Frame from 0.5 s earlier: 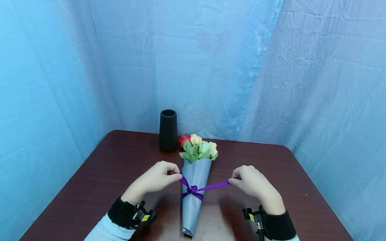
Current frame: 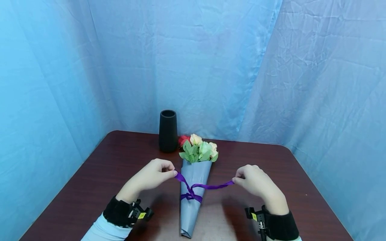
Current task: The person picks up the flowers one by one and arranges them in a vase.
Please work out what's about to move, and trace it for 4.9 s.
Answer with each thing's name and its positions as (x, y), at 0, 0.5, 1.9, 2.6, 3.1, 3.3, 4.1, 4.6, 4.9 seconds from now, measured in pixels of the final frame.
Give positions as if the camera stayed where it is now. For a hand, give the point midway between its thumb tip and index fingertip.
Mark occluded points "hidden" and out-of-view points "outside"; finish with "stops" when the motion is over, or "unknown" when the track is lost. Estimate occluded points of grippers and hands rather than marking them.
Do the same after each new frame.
left hand: (176, 174) (168, 170) (153, 170) (155, 151) (172, 164) (178, 177) (186, 197) stops
right hand: (237, 181) (238, 178) (247, 192) (245, 157) (229, 165) (220, 175) (204, 195) (198, 199) (196, 199)

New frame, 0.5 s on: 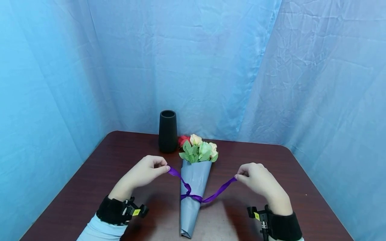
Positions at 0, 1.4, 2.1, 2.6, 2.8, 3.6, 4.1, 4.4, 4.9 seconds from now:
left hand: (168, 170) (153, 170) (155, 151) (172, 164) (178, 177) (186, 197) (188, 199) (188, 199) (185, 194)
right hand: (238, 178) (247, 192) (245, 157) (228, 165) (220, 175) (204, 195) (198, 199) (196, 199) (204, 195)

